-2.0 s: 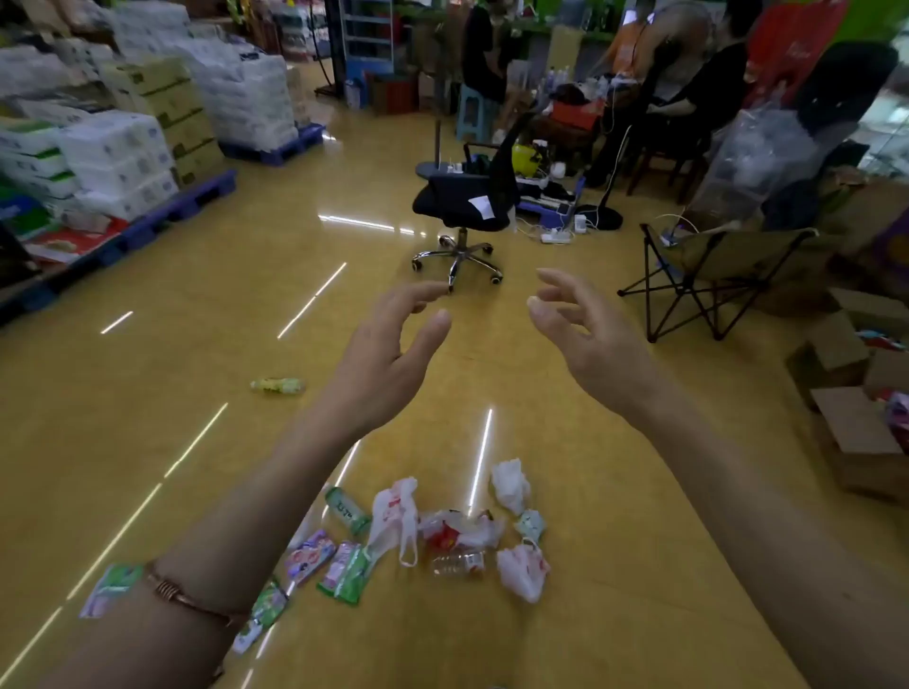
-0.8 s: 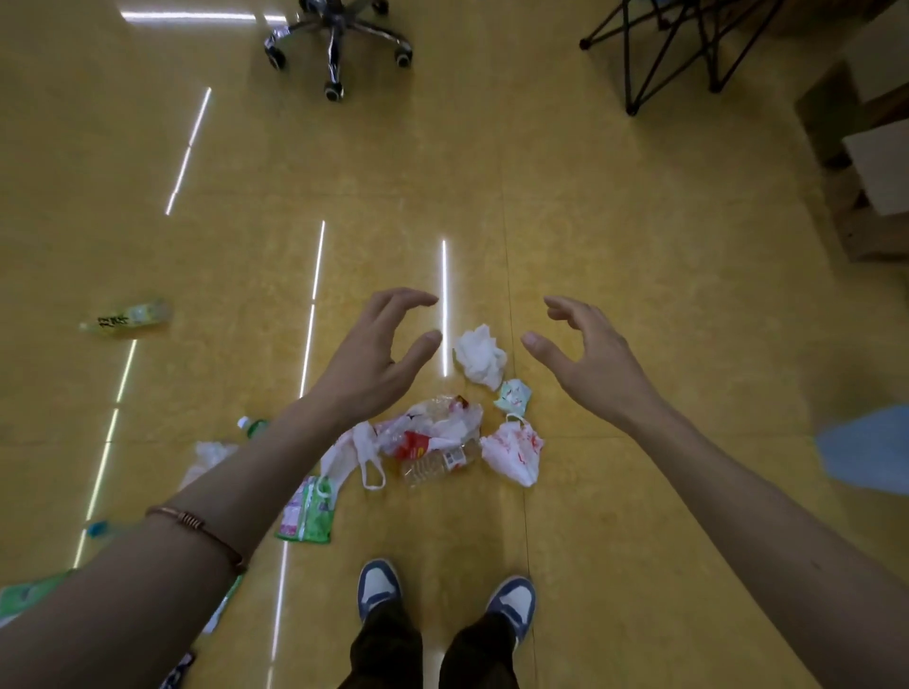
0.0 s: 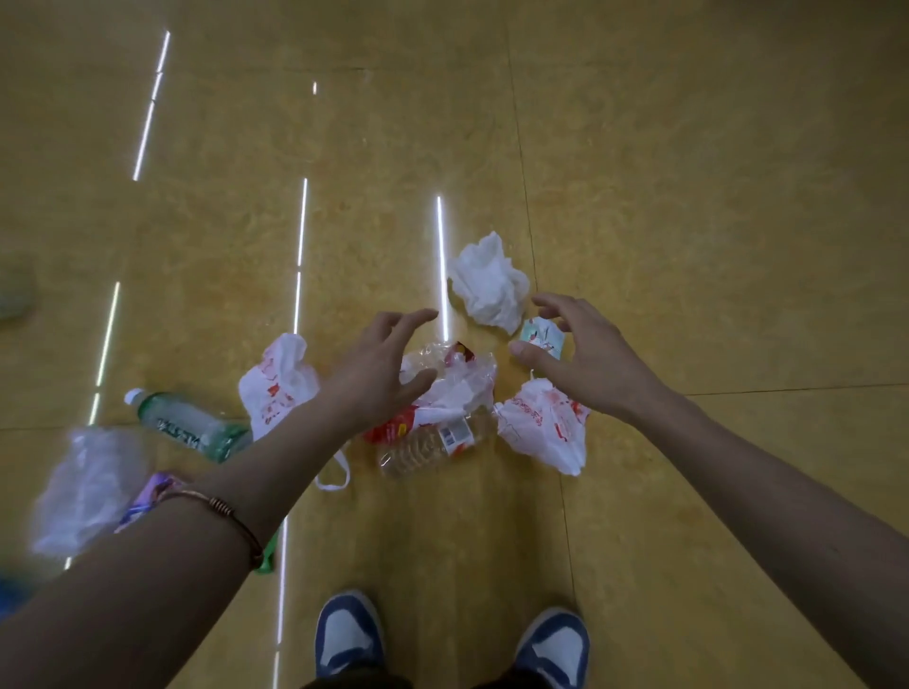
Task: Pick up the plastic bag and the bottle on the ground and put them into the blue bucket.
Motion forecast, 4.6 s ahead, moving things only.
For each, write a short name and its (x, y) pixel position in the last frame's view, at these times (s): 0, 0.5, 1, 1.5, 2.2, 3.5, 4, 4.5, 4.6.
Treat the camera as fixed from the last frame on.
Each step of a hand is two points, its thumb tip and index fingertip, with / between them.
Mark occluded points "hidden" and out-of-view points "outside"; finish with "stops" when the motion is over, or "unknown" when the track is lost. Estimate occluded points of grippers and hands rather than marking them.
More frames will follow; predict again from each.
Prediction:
clear plastic packaging with red label: (443, 386) (443, 386) (435, 397) (423, 373) (405, 345) hidden hidden hidden hidden
small white plastic bag with red print: (544, 423) (544, 423) (523, 429) (526, 416) (519, 385) hidden hidden hidden hidden
left hand: (436, 371)/(435, 307) (408, 448)/(430, 368) (409, 447)/(421, 377) (399, 410)/(402, 393) (421, 366)/(408, 340) unknown
right hand: (513, 341)/(530, 290) (513, 447)/(537, 369) (523, 464)/(522, 398) (534, 422)/(530, 404) (514, 386)/(522, 363) unknown

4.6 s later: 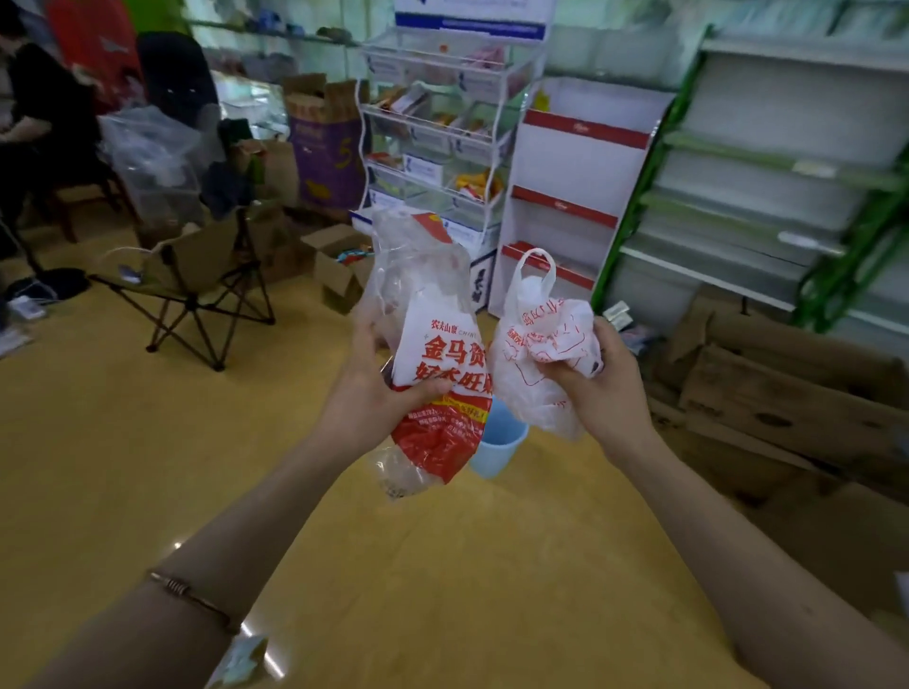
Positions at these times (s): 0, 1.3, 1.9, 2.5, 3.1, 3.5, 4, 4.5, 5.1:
clear plastic packaging with red label: (433, 348) (510, 226) (533, 221) (512, 264) (502, 350) (495, 381) (481, 398) (479, 413) (476, 425)
small white plastic bag with red print: (544, 349) (565, 232) (566, 224) (538, 264) (520, 356) (513, 391) (499, 412) (490, 442) (488, 451)
left hand: (455, 384)/(391, 306) (518, 248)/(493, 219) (537, 239)/(511, 215) (516, 281)/(491, 265) (506, 368)/(490, 356) (501, 404)/(493, 394) (490, 428)/(487, 416) (488, 427)/(488, 433) (483, 440)/(481, 451)
right hand: (536, 353)/(556, 317) (558, 236)/(573, 222) (564, 227)/(562, 216) (538, 268)/(537, 254) (526, 363)/(518, 353) (511, 393)/(508, 394) (500, 420)/(507, 422) (492, 445)/(492, 445) (488, 452)/(488, 454)

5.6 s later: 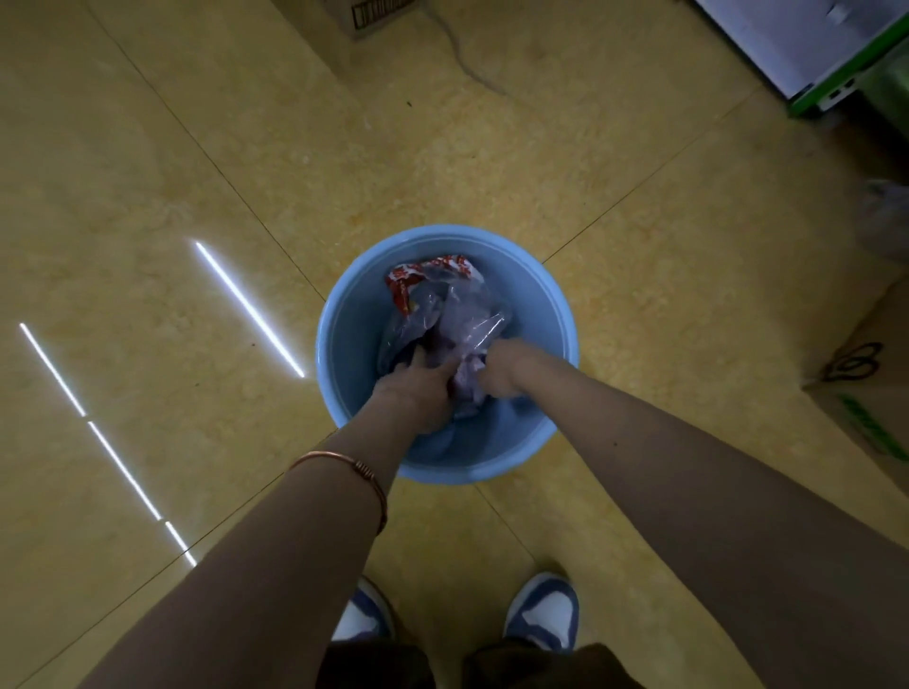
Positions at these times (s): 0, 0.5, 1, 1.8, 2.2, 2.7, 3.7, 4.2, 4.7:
left hand: (444, 394)/(453, 354) (477, 284)/(476, 246) unknown
right hand: (479, 366)/(487, 360) (492, 240)/(508, 261) unknown

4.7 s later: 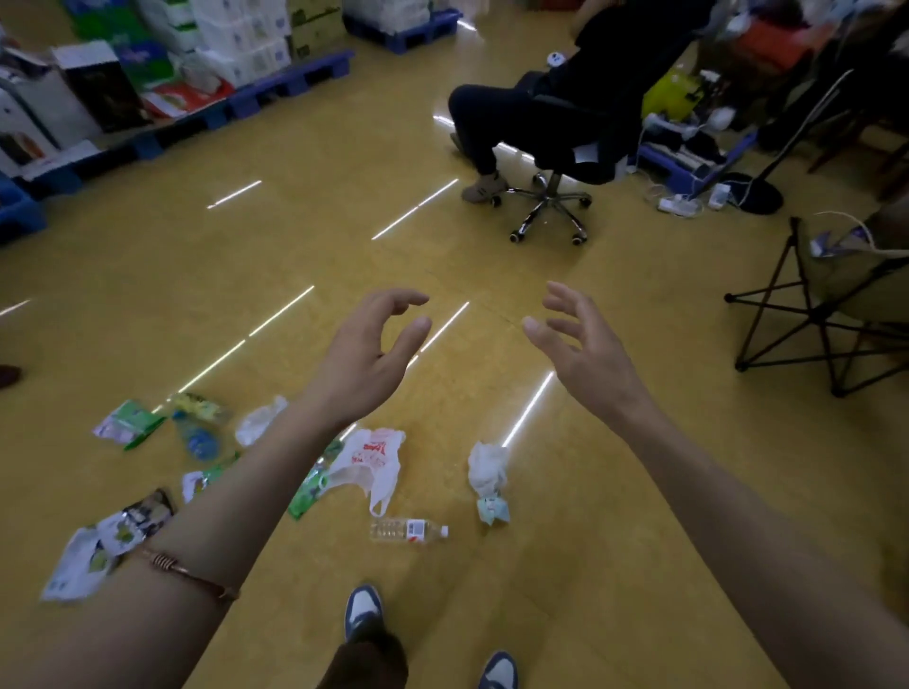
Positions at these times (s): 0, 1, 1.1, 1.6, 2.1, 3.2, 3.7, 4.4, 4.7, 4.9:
clear water bottle with white cap: (408, 530) (408, 530) (408, 530) (408, 530) (408, 530) (408, 530) (408, 530) (425, 497) stops
left hand: (428, 319)/(431, 301) (423, 321)/(425, 304) (430, 331)/(428, 307) (434, 375)/(433, 366) (427, 429)/(428, 420) (437, 487)/(438, 462) (409, 542)/(434, 506) (424, 512)/(428, 480) stops
right hand: (526, 316)/(546, 278) (476, 311)/(486, 290) (484, 320)/(494, 300) (471, 374)/(481, 355) (455, 422)/(464, 405) (459, 458)/(467, 440) (458, 473)/(469, 448) (462, 490)/(471, 456) (467, 489)/(482, 462) (472, 491)/(476, 476)

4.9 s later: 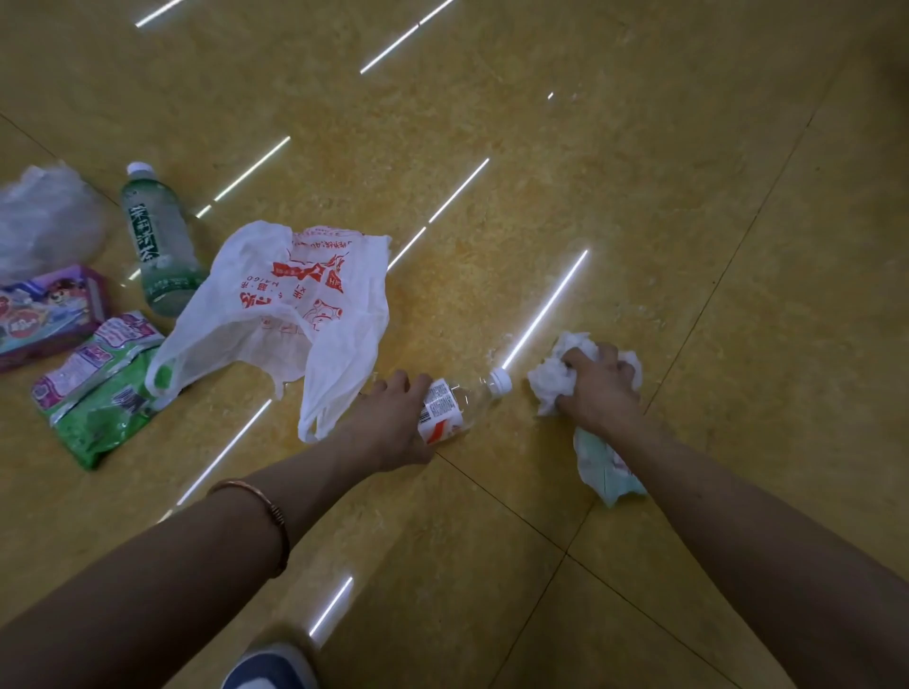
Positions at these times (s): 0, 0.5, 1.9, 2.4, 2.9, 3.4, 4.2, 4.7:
clear water bottle with white cap: (433, 412) (438, 318) hidden hidden hidden hidden hidden hidden
crumpled plain white plastic bag: (571, 369) (609, 294) hidden hidden hidden hidden hidden hidden
left hand: (438, 451)/(433, 373) (476, 372)/(432, 285) unknown
right hand: (557, 399)/(563, 363) (636, 296)/(622, 279) unknown

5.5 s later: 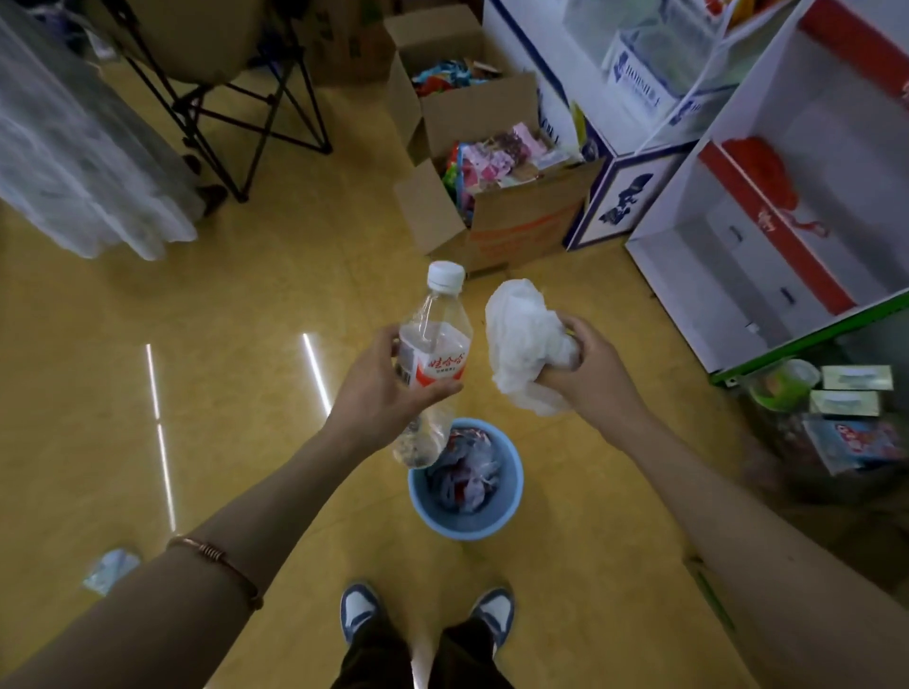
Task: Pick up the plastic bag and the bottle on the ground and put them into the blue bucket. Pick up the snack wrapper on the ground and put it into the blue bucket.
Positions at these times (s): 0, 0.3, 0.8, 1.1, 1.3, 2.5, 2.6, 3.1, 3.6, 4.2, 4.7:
clear water bottle with white cap: (432, 365) (448, 397) (451, 449) (448, 460) (450, 465) (461, 459) (463, 457) (453, 468) (446, 479) (436, 495) (436, 495)
crumpled plain white plastic bag: (527, 342) (509, 391) (491, 454) (486, 461) (480, 472) (478, 485) (478, 484) (472, 487) stops
left hand: (463, 383)/(419, 329) (469, 413)/(437, 363) (465, 455)/(436, 424) (461, 467)/(439, 417) (462, 474)/(443, 428) (459, 461)/(454, 445) (460, 460)/(456, 443) (459, 469)/(444, 469) (480, 432)/(479, 412) (324, 243)/(316, 198) unknown
right hand: (524, 364)/(541, 311) (521, 401)/(525, 375) (500, 465)/(507, 440) (498, 474)/(503, 445) (499, 478)/(488, 459) (487, 490)/(487, 485) (485, 494)/(485, 484) (485, 486)/(487, 475) (494, 434)/(501, 419) (434, 230)/(439, 187) unknown

